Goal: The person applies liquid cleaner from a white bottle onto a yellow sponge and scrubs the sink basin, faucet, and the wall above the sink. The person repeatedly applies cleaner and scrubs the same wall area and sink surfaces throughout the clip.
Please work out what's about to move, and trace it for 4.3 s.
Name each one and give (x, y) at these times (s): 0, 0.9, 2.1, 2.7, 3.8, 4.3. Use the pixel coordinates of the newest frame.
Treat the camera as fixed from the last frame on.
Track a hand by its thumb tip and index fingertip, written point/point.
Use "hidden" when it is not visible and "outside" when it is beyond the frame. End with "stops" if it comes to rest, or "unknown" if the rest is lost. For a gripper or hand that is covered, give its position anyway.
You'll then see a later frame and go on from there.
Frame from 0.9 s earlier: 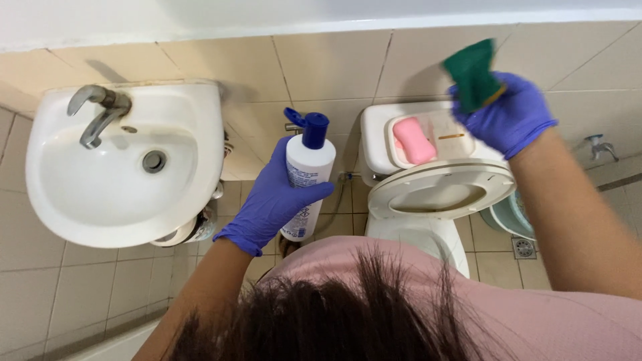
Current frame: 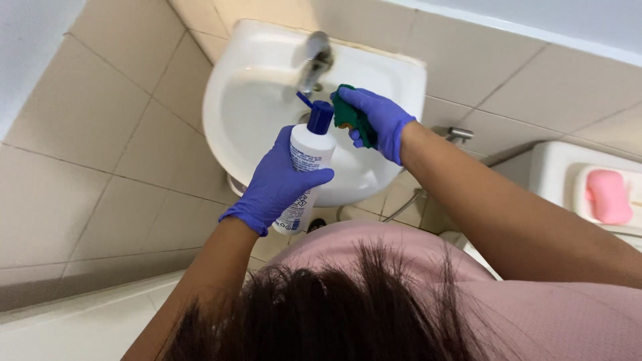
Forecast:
white bottle with blue cap: (305, 168) (283, 172) (286, 173) (289, 172) (289, 165) (350, 149)
green and yellow sponge: (351, 115) (337, 90) (329, 136) (329, 137) (340, 78) (398, 123)
metal faucet lever: (318, 45) (322, 55) (352, 55) (352, 55) (338, 51) (315, 66)
left hand: (339, 173)/(310, 134) (303, 176)/(286, 144) (312, 180)/(289, 142) (314, 182)/(292, 143) (310, 171)/(295, 134) (373, 161)/(347, 108)
right hand: (338, 93)/(341, 94) (333, 59)/(328, 72) (324, 119)/(326, 122) (322, 128)/(322, 120) (332, 65)/(341, 64) (384, 107)/(377, 83)

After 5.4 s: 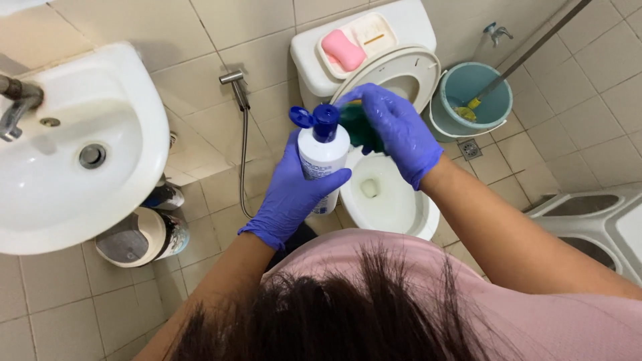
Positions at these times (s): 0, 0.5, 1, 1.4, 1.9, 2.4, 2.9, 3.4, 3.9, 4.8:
white bottle with blue cap: (324, 160) (324, 149) (248, 145) (210, 134) (199, 132) (71, 139) (40, 184) (15, 194) (18, 186) (190, 123)
green and yellow sponge: (361, 126) (398, 122) (334, 82) (288, 69) (273, 67) (207, 77) (183, 113) (163, 139) (176, 142) (253, 107)
white soap dish with pink soap: (356, 44) (356, 44) (296, 79) (225, 70) (202, 69) (88, 68) (57, 111) (34, 136) (84, 133) outside
left hand: (352, 173)/(318, 133) (353, 155)/(329, 116) (264, 131)/(252, 104) (216, 116)/(214, 98) (203, 112)/(205, 103) (80, 115)/(83, 98) (37, 162)/(31, 144) (14, 165)/(6, 154) (26, 169)/(11, 146) (210, 127)/(199, 86)
right hand: (346, 101)/(342, 103) (381, 99)/(388, 100) (318, 77)/(335, 69) (276, 62)/(294, 50) (262, 62)/(273, 56) (192, 66)/(208, 49) (161, 103)/(177, 86) (147, 130)/(164, 116) (160, 135)/(180, 125) (239, 86)/(240, 95)

